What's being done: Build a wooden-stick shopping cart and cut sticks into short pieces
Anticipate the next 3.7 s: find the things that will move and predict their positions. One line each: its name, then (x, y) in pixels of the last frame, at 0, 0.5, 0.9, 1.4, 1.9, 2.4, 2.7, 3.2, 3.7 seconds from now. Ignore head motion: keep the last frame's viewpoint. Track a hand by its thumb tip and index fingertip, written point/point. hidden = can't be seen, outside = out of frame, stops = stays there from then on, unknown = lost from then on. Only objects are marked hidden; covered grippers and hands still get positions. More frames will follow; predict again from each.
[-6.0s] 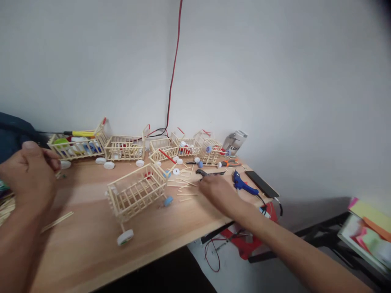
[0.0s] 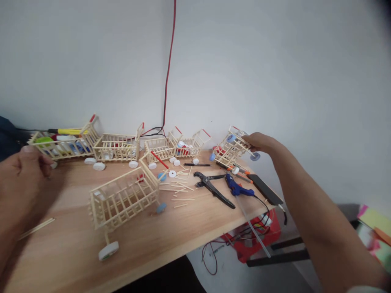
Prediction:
wooden-stick cart with blue rear wheels and red handle: (231, 150) (237, 154) (238, 159) (233, 165) (224, 166) (228, 168) (232, 171) (240, 179) (238, 184)
right hand: (239, 140)/(245, 144) (249, 144)/(261, 149) (252, 147)/(264, 153) (247, 152)/(259, 159) (243, 153)/(249, 163) (253, 157)/(250, 164) (265, 169)/(253, 164) (280, 190)/(268, 175) (278, 189)/(270, 182)

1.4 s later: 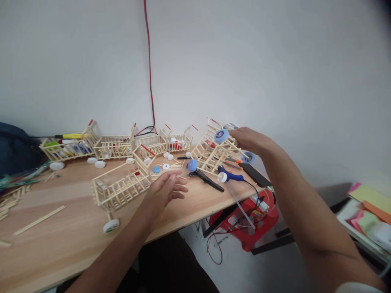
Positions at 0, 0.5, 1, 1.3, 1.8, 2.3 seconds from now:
wooden-stick cart with blue rear wheels and red handle: (215, 151) (207, 153) (211, 154) (214, 156) (220, 162) (219, 167)
left hand: (176, 175)/(180, 174) (182, 162)/(192, 164) (191, 165)/(193, 162) (195, 164)/(195, 156) (194, 169)/(192, 156) (192, 168)/(191, 159)
right hand: (223, 138)/(233, 142) (218, 138)/(224, 146) (226, 140)/(226, 147) (234, 148)/(228, 147) (245, 164)/(239, 154) (246, 164)/(241, 159)

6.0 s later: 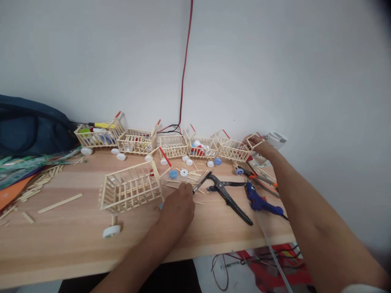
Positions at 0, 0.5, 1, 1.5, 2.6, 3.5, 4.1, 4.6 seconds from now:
wooden-stick cart with blue rear wheels and red handle: (235, 151) (232, 151) (230, 151) (218, 157) stops
white-wheeled wooden-stick cart holding bottle caps: (203, 148) (203, 148) (203, 148) (200, 148) (208, 140) (206, 141) (208, 141) (218, 132)
black pen: (201, 183) (202, 188) (201, 192) (192, 202) (189, 198) (187, 199) stops
left hand: (185, 200)/(190, 197) (189, 203)/(194, 201) (187, 207)/(194, 205) (173, 223)/(182, 220) (171, 222)/(178, 217) stops
right hand: (243, 142)/(245, 145) (239, 142)/(240, 143) (245, 144)/(244, 145) (213, 151)/(211, 149) (215, 132)/(215, 135) (210, 134)/(212, 134) (215, 132)/(216, 133) (228, 120)/(229, 125)

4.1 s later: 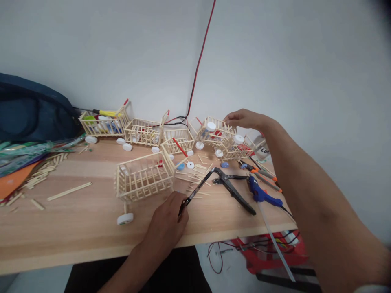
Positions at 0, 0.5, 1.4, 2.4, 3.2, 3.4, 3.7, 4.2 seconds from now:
white-wheeled wooden-stick cart holding bottle caps: (217, 134) (229, 125) (241, 120) (240, 125) (228, 129) (222, 133) (212, 140) (206, 137)
right hand: (224, 126)/(225, 127) (241, 114)/(240, 118) (253, 121)/(250, 119) (256, 120)/(254, 124) (245, 123)/(242, 126) (239, 127)/(236, 130) (223, 136)/(221, 137) (217, 132)/(215, 133)

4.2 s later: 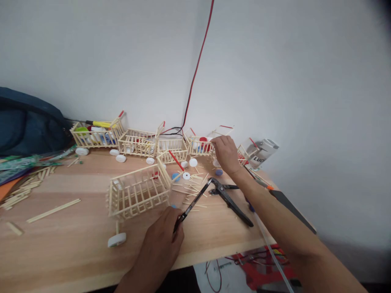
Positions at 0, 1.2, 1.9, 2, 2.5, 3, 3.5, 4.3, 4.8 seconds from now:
white-wheeled wooden-stick cart holding bottle caps: (202, 147) (201, 156) stops
wooden-stick cart with white front and blue rear wheels: (139, 192) (139, 192) (137, 201) (132, 206) (117, 216) (117, 216) (117, 216) (100, 204) (106, 196)
black pen: (192, 204) (199, 234) outside outside outside outside outside outside outside
left hand: (177, 224)/(184, 220) (178, 259)/(187, 252) outside outside outside outside outside outside outside
right hand: (213, 143)/(210, 144) (209, 164)/(204, 156) (175, 179)/(172, 175) (174, 181)/(171, 180) (185, 195)/(177, 167) (180, 249)/(175, 197) (165, 226)/(160, 218) (133, 209)/(136, 205) (133, 204)/(139, 200)

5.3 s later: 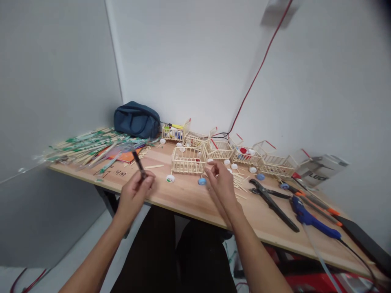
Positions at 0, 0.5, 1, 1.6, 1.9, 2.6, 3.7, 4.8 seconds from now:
wooden-stick cart with white front and blue rear wheels: (188, 161) (189, 161) (189, 161) (189, 161) (189, 161) (189, 161) (188, 159) (200, 156)
black pen: (140, 166) (219, 188) (262, 184) (236, 182) (301, 207) (282, 177) (237, 181) (237, 181)
left hand: (150, 177)/(153, 179) (214, 199)/(216, 197) (207, 203)/(204, 218) (223, 207)/(218, 180) (254, 215)/(240, 179) (212, 209)/(226, 201) (171, 168)/(171, 162) (165, 151)/(168, 151)
right hand: (208, 169)/(208, 166) (217, 188)/(210, 187) (258, 182)/(251, 183) (243, 172)/(235, 175) (268, 184)/(270, 176) (249, 171)/(249, 177) (203, 165)/(204, 167) (212, 162)/(214, 164)

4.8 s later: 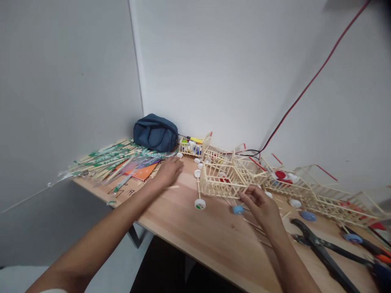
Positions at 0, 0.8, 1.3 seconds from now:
wooden-stick cart with white front and blue rear wheels: (222, 181) (214, 178) (189, 161)
left hand: (181, 169)/(184, 168) (174, 183)/(178, 178) (156, 180)/(158, 183)
right hand: (239, 193)/(241, 193) (231, 187)/(233, 189) (204, 170)/(207, 171)

